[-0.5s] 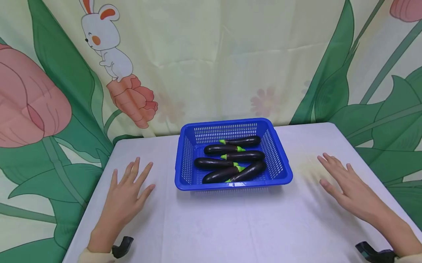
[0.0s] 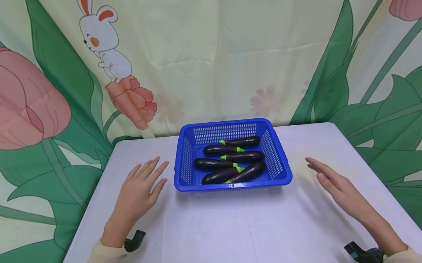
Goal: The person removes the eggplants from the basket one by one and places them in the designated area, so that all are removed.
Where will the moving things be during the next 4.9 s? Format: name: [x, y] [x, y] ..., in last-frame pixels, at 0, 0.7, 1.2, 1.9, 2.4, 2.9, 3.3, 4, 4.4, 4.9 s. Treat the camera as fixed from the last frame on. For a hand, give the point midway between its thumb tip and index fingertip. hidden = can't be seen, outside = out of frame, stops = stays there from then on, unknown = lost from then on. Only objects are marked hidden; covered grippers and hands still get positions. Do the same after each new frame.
dark purple eggplant: [215, 164] [215, 164] [215, 164] [215, 164] [217, 163] [216, 164] [216, 163] [215, 151] [211, 144] [199, 140]
left hand: [167, 173] [198, 162] [212, 162] [215, 160] [215, 161] [212, 164] [212, 163] [212, 154] [206, 149] [196, 146]
right hand: [315, 168] [301, 158] [290, 153] [285, 153] stops

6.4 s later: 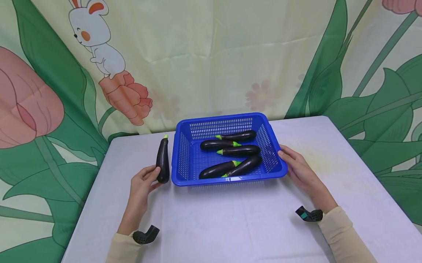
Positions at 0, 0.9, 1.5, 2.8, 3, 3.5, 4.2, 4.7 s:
dark purple eggplant: [163, 160] [162, 171] stops
left hand: [160, 166] [159, 175] [157, 174] [167, 165] [177, 161] [206, 161] [225, 164] [226, 167]

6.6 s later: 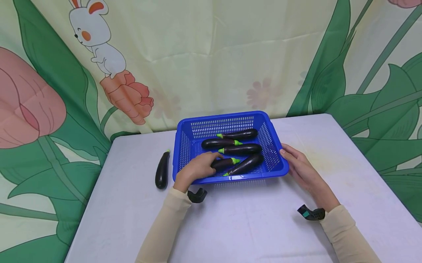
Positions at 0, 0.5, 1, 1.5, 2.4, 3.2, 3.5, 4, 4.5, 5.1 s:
dark purple eggplant: [221, 165] [221, 157] [220, 150] [213, 144] [185, 141] [158, 143] [156, 147] [150, 157] [150, 166] [152, 166]
left hand: [221, 165] [220, 159] [222, 153] [216, 146] [186, 141] [156, 141] [152, 145] [147, 154] [148, 162] [150, 163]

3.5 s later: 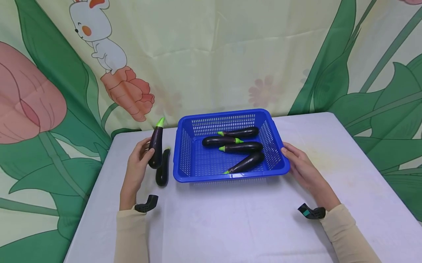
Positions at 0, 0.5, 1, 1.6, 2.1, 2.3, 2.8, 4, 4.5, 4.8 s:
dark purple eggplant: [156, 145] [150, 154] [151, 163] stops
left hand: [153, 142] [147, 151] [149, 160] [151, 160] [152, 161] [152, 161] [148, 156] [185, 141] [214, 145] [229, 150]

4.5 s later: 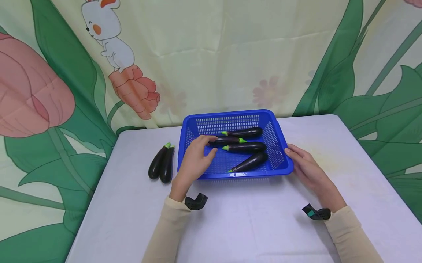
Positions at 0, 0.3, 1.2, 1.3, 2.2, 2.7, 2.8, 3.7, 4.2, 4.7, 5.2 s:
dark purple eggplant: [251, 162] [251, 162] [251, 162] [251, 162] [254, 162] [256, 161] [255, 162] [253, 153] [248, 146] [241, 139] [230, 135]
left hand: [219, 144] [233, 149] [248, 157] [250, 157] [257, 159] [258, 163] [257, 164] [257, 151] [251, 141] [241, 133] [229, 129]

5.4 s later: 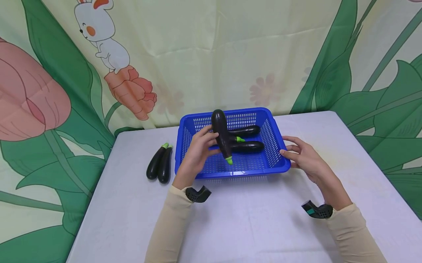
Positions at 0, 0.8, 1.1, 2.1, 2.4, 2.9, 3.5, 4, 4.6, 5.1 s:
dark purple eggplant: [222, 135] [191, 138] [180, 139] [152, 145] [147, 148] [142, 153] [145, 158] stops
left hand: [220, 129] [190, 131] [180, 132] [150, 139] [144, 141] [139, 147] [142, 153] [144, 155] stops

